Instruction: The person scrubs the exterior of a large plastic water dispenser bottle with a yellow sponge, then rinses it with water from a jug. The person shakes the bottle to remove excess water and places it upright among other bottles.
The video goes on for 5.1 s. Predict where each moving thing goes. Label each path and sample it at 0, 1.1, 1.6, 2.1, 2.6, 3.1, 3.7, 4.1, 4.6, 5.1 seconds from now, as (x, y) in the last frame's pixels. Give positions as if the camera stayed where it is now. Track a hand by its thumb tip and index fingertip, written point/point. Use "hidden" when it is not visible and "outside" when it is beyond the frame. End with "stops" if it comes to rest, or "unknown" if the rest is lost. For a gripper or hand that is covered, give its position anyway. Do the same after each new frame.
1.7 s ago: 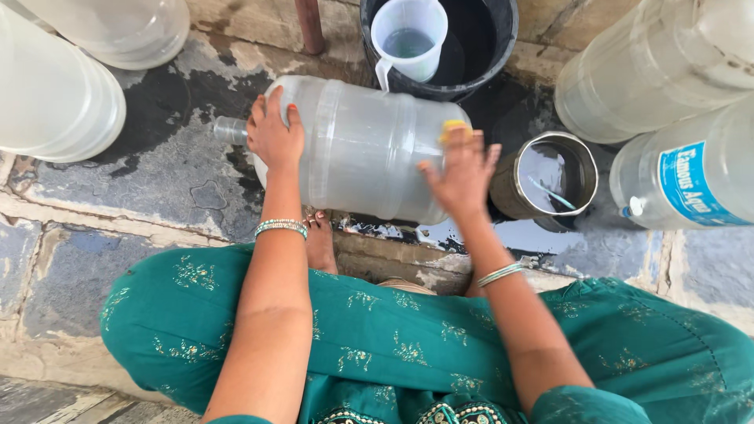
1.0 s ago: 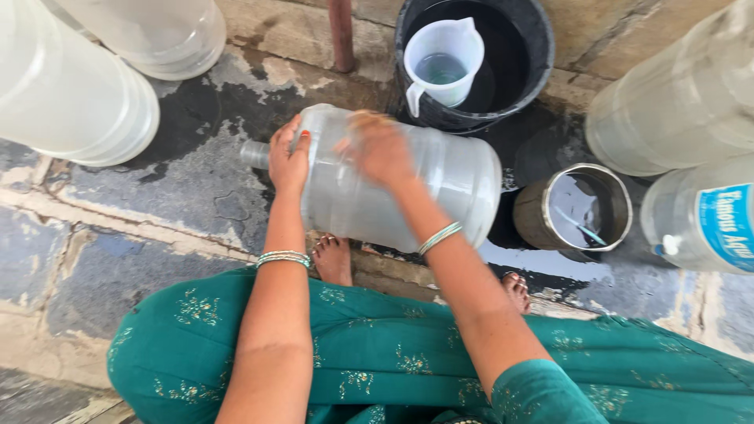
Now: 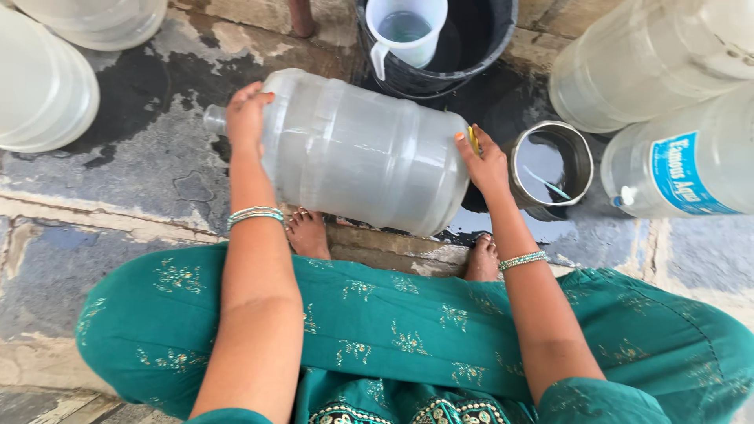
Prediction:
large clear plastic water bottle: (357, 153) (372, 159) outside (470, 80) (518, 24) (530, 71) (447, 111) (331, 125) (260, 103) (287, 126)
yellow sponge: (474, 139) hidden (438, 203) stops
white plastic jug: (405, 26) (405, 26) (405, 26) (405, 26) (405, 26) (405, 26) (405, 26) (405, 26) (409, 19) outside
left hand: (269, 97)/(260, 84) (192, 71)/(199, 80) outside outside outside outside outside outside outside outside
right hand: (459, 137)/(477, 127) (510, 169)/(506, 165) outside (715, 89)/(679, 76) (743, 116)/outside (722, 133)/outside (628, 157)/(605, 141) (463, 170)/(451, 173) (429, 63)/(421, 39) outside

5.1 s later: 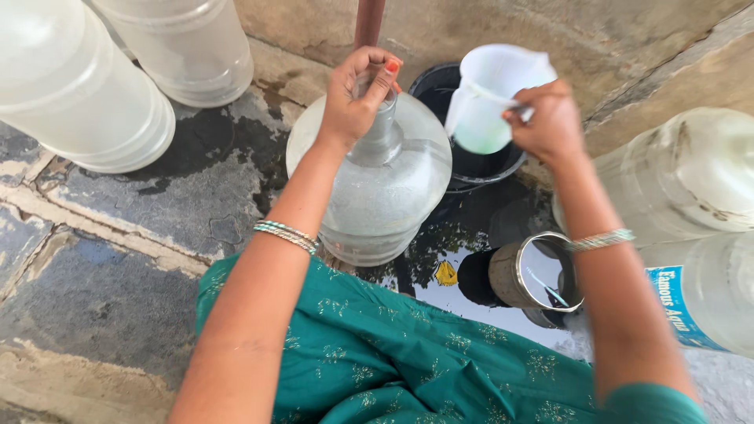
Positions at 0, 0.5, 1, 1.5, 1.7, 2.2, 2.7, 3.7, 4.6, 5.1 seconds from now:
large clear plastic water bottle: (370, 177) (380, 193) (384, 191) (386, 191) (388, 188) (390, 185) (398, 187) (400, 197) (582, 147) (531, 196)
white plastic jug: (495, 97) (499, 100) (486, 110) (485, 109) (486, 109) (478, 105) (536, 134) (473, 154) hidden hidden
left hand: (392, 66)/(397, 69) (395, 66)/(434, 101) (411, 75)/(434, 102) (420, 77)/(436, 99) (428, 85)/(433, 105) (417, 85)/(426, 101) (446, 103)/(455, 105) (359, 85)/(347, 76) (352, 96)/(359, 118) (377, 102)/(368, 107)
right hand: (507, 117)/(516, 103) (554, 106)/(547, 76) (530, 115)/(542, 92) (517, 117)/(530, 89) (518, 122)/(527, 95) (513, 121)/(527, 95) (552, 154)/(548, 142) (490, 259)/(449, 249) outside (661, 227)/(678, 232)

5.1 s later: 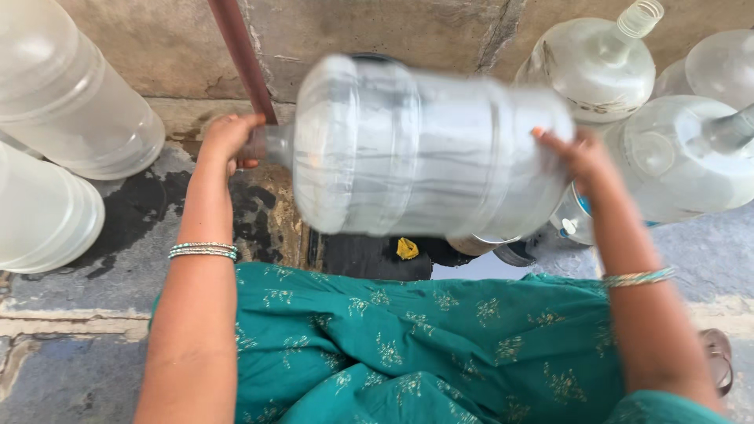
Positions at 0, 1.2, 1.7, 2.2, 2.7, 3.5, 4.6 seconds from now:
large clear plastic water bottle: (426, 151) (436, 100) (429, 111) (451, 86) (427, 120) (429, 105) (427, 119)
left hand: (261, 119)/(258, 126) (201, 75)/(218, 81) (223, 115)/(237, 132) (184, 47)/(215, 52) (227, 110)/(237, 120) (207, 84)/(223, 95) (211, 74)/(226, 88)
right hand: (539, 136)/(564, 135) (553, 129)/(594, 84) (540, 129)/(589, 81) (566, 143)/(689, 73) (529, 155)/(572, 103) (531, 153)/(585, 94) (541, 134)/(564, 103)

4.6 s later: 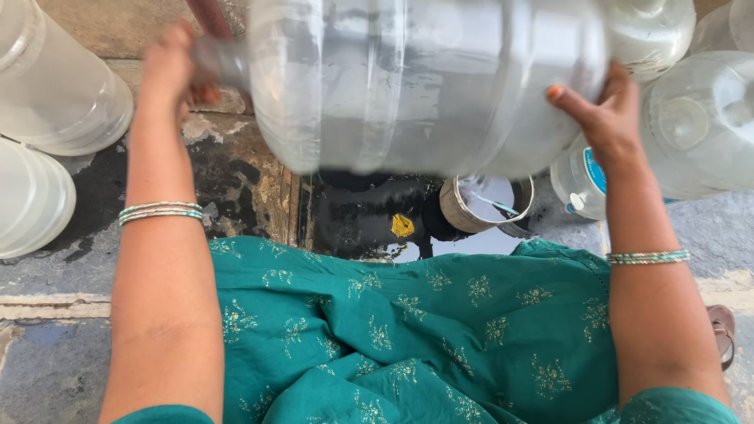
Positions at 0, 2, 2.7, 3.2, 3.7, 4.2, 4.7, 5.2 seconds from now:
large clear plastic water bottle: (424, 80) (421, 81) (416, 68) (409, 105) (434, 66) (428, 63) (443, 66) (428, 101)
right hand: (552, 96)/(579, 60) (571, 108)/(615, 65) (575, 115)/(669, 46) (527, 117)/(551, 86) (559, 101)/(629, 31) (560, 86)/(606, 39) (566, 104)/(632, 39) (547, 99)/(560, 86)

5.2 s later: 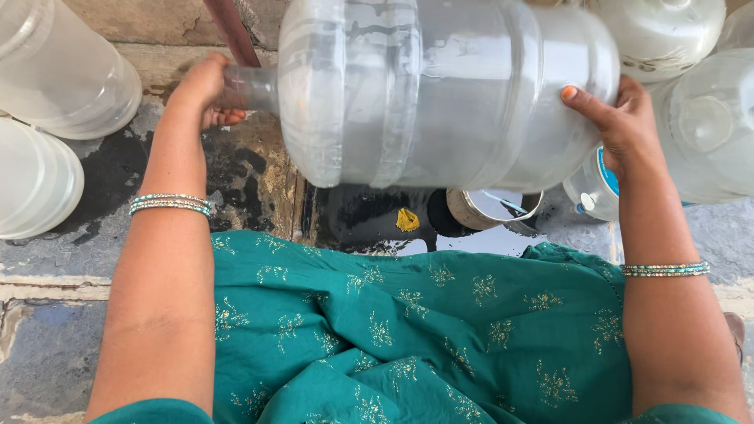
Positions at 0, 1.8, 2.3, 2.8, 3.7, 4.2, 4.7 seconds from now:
large clear plastic water bottle: (442, 94) (441, 80) (433, 136) (452, 88) (470, 57) (410, 112) (359, 144)
right hand: (569, 96)/(583, 83) (641, 86)/(649, 71) (577, 100)/(604, 104) (637, 85)/(652, 66) (615, 71)/(688, 10) (571, 109)/(550, 111) (478, 142)/(470, 155)

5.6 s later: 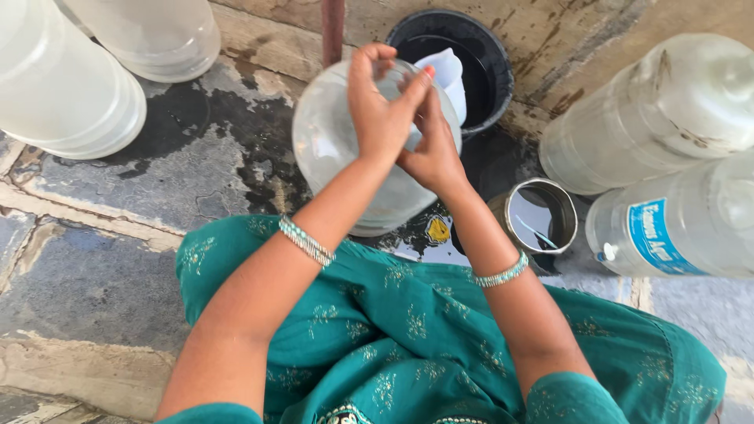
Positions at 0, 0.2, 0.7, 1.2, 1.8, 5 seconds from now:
large clear plastic water bottle: (365, 147) (388, 153) (433, 61) (429, 112) (478, 111) (496, 105)
left hand: (429, 74)/(391, 56) (448, 88)/(431, 64) outside (355, 20)/outside outside (343, 2)/outside
right hand: (383, 146)/(415, 75) (390, 114)/(422, 80) (652, 15)/outside (586, 177)/(565, 187) (656, 167)/(617, 180) (678, 155)/(638, 180)

